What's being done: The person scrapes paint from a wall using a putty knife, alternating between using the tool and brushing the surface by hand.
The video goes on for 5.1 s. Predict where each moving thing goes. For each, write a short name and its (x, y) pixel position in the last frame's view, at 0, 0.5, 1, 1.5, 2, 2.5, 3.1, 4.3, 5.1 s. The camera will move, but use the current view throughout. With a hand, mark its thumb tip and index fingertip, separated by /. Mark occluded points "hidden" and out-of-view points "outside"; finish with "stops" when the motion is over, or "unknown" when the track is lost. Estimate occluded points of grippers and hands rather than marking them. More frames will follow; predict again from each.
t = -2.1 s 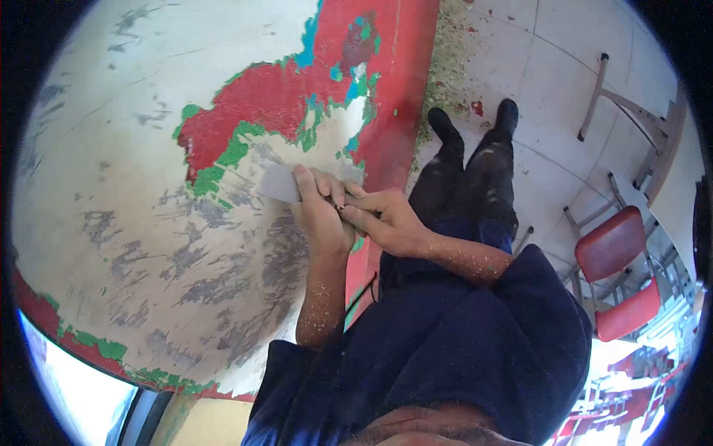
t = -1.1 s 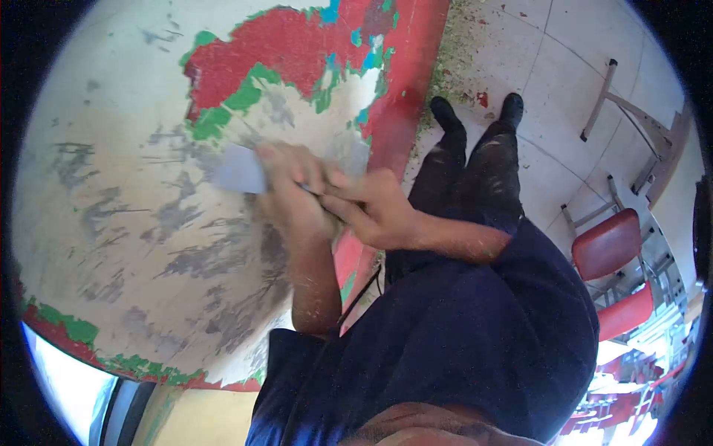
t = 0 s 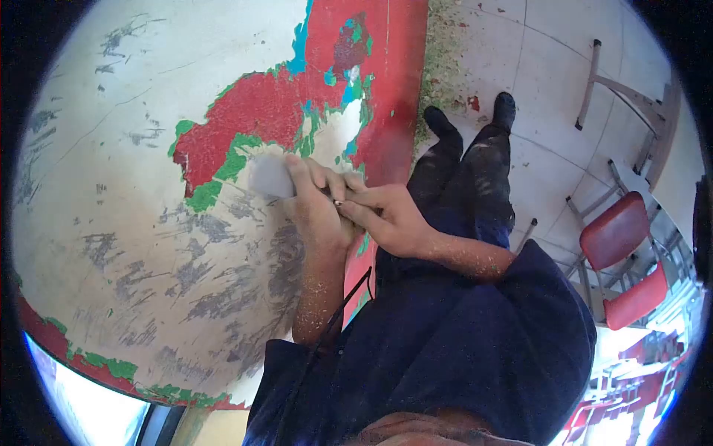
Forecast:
putty knife with wooden handle: (322, 194) (311, 158) (316, 139) (324, 161) (337, 190) (316, 184) (306, 179) (308, 196) (294, 176)
left hand: (286, 159)/(318, 183) (276, 121)/(312, 145) (285, 100)/(315, 124) (298, 122)/(321, 147) (308, 157)/(334, 175) (281, 150)/(309, 172) (263, 136)/(293, 166) (260, 164)/(295, 183) (252, 141)/(283, 163)
right hand: (352, 211)/(350, 209) (341, 192)/(338, 183) (341, 170)/(340, 168) (345, 182)/(341, 180) (357, 206)/(357, 211) (340, 193)/(343, 203) (337, 190)/(336, 199) (335, 212)/(334, 215) (327, 202)/(326, 204)

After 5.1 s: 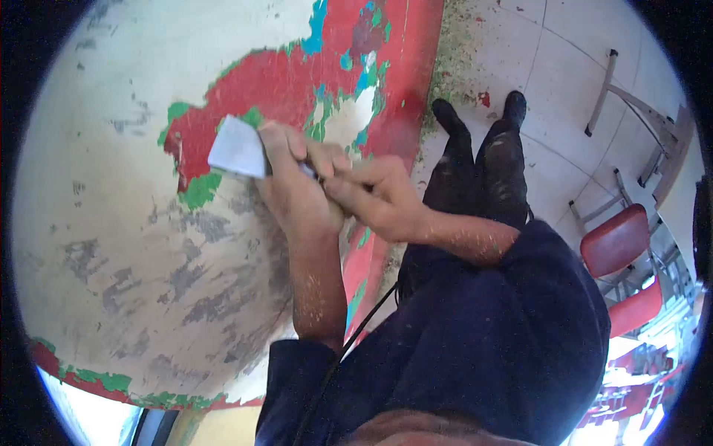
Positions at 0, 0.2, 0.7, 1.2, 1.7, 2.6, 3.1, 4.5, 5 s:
putty knife with wooden handle: (305, 169) (326, 191) (325, 207) (459, 128) hidden (543, 242) (511, 246) (634, 181) (640, 192)
left hand: (259, 128)/(294, 154) (296, 152)/(320, 176) (285, 168)/(315, 195) (258, 259)/(176, 237) (141, 287)/(77, 277) (407, 282)/(414, 277) (427, 288)/(434, 282) (468, 307)/(469, 300) (476, 299)/(479, 291)
right hand: (340, 200)/(338, 201) (352, 206)/(339, 195) (351, 227)/(345, 226) (504, 177)/(466, 133) unknown

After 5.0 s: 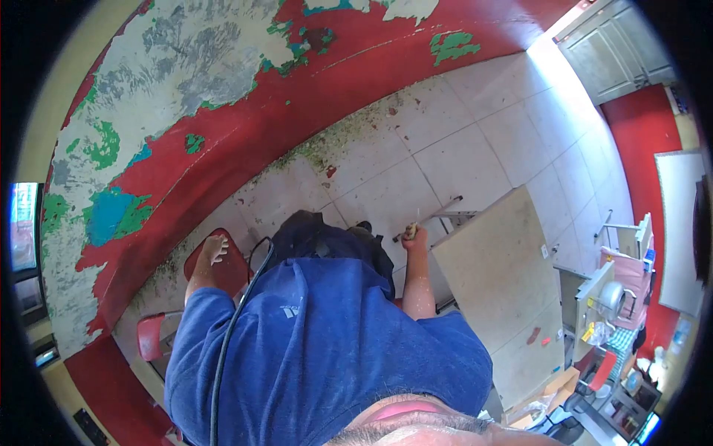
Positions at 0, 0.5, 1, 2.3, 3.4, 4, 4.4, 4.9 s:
putty knife with wooden handle: (414, 225) (397, 221) (425, 209) (429, 200) (417, 204) (394, 217) (397, 197) (393, 209)
left hand: (223, 236)/(228, 240) (239, 277)/(243, 277) (261, 302)/(267, 305) (286, 311)/(292, 315) (282, 49)/(286, 27) (294, 17)/outside outside (290, 34)/(309, 23)
right hand: (416, 224)/(413, 223) (400, 217)/(397, 217) (422, 222)/(423, 219) (429, 201)/(427, 205) (415, 204)/(413, 208) (391, 214)/(388, 215) (402, 195)/(399, 197) (396, 207)/(392, 208)

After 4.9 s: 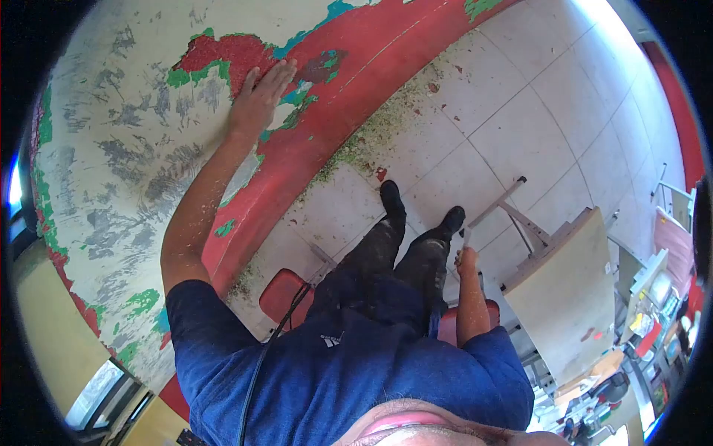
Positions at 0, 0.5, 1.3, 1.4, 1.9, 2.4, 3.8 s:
putty knife with wooden handle: (463, 246) (462, 250) (464, 260) (461, 263) (468, 260) (467, 276) (395, 296)
left hand: (273, 96)/(293, 69) (312, 70)/(331, 38) (376, 45)/(392, 33) (357, 62)/(373, 50) (255, 104)/(279, 70) (242, 174)/(259, 153) (260, 104)/(275, 75)
right hand: (466, 244)/(462, 245) (464, 247)/(462, 248) (466, 260)/(462, 261) (464, 263)/(461, 263) (470, 259)/(467, 258) (469, 276)/(466, 274) (396, 300)/(395, 294)

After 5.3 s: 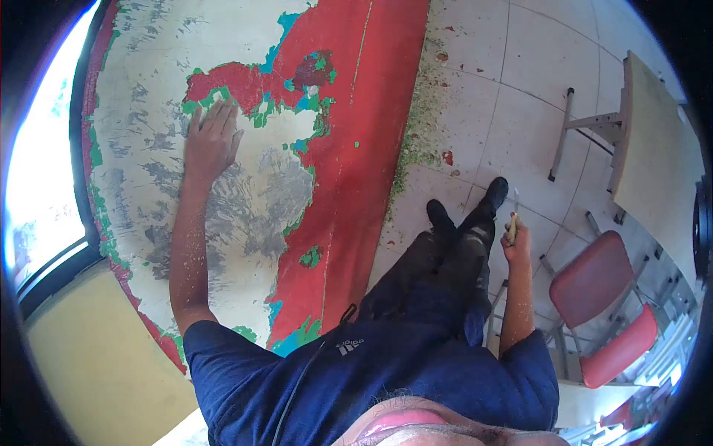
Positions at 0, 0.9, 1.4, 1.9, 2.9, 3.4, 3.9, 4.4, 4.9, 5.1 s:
putty knife with wooden handle: (514, 216) (529, 210) (536, 214) (526, 210) (543, 206) (553, 201) (536, 222) (544, 224) (534, 215) (537, 211)
left hand: (236, 132)/(231, 98) (233, 164)/(226, 134) (245, 110)/(225, 79) (230, 106)/(219, 77) (244, 119)/(241, 97) (285, 159)/(283, 138) (354, 229)/(350, 222) (293, 126)/(286, 103) (277, 90)/(263, 62) (283, 94)/(269, 68)
right hand: (518, 217)/(512, 214) (532, 213)/(527, 208) (538, 218)/(534, 213) (530, 212)/(525, 210) (546, 203)/(542, 205) (557, 199)/(552, 201) (539, 220)/(535, 221) (548, 223)/(543, 223) (537, 213)/(532, 213) (541, 211)/(536, 211)

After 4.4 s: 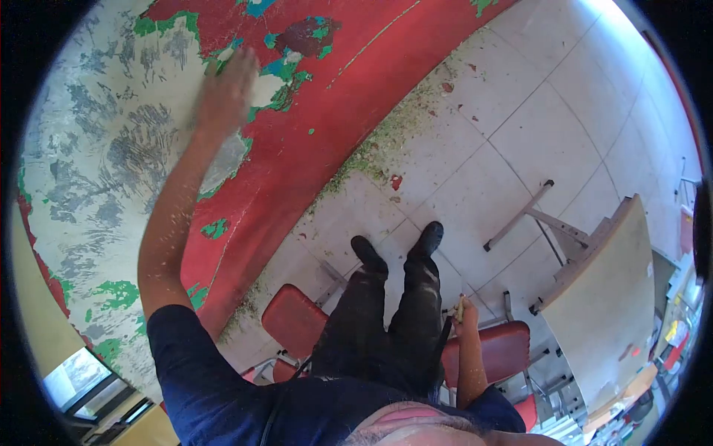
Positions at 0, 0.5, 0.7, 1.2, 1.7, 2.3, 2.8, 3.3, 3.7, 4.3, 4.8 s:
putty knife with wooden handle: (461, 299) (455, 288) (460, 285) (462, 271) (366, 230) (251, 180) (254, 173) (253, 165) (251, 175) (256, 176) (259, 171)
left hand: (248, 91)/(254, 60) (253, 41)/(257, 2) (258, 48)/(259, 12) (266, 135)/(277, 113) (279, 212)/(280, 200) (255, 161)/(260, 174) (260, 161)/(260, 174) (258, 158)/(256, 170) (253, 152)/(263, 166) (259, 156)/(264, 166) (264, 150)/(266, 163)
right hand: (465, 299)/(461, 297) (459, 287)/(454, 285) (464, 288)/(459, 284) (465, 273)/(461, 271) (367, 234)/(364, 231) (251, 192)/(252, 187) (254, 188)/(255, 184) (251, 184)/(245, 187) (251, 188)/(250, 179) (255, 189)/(249, 193) (256, 186)/(249, 189)

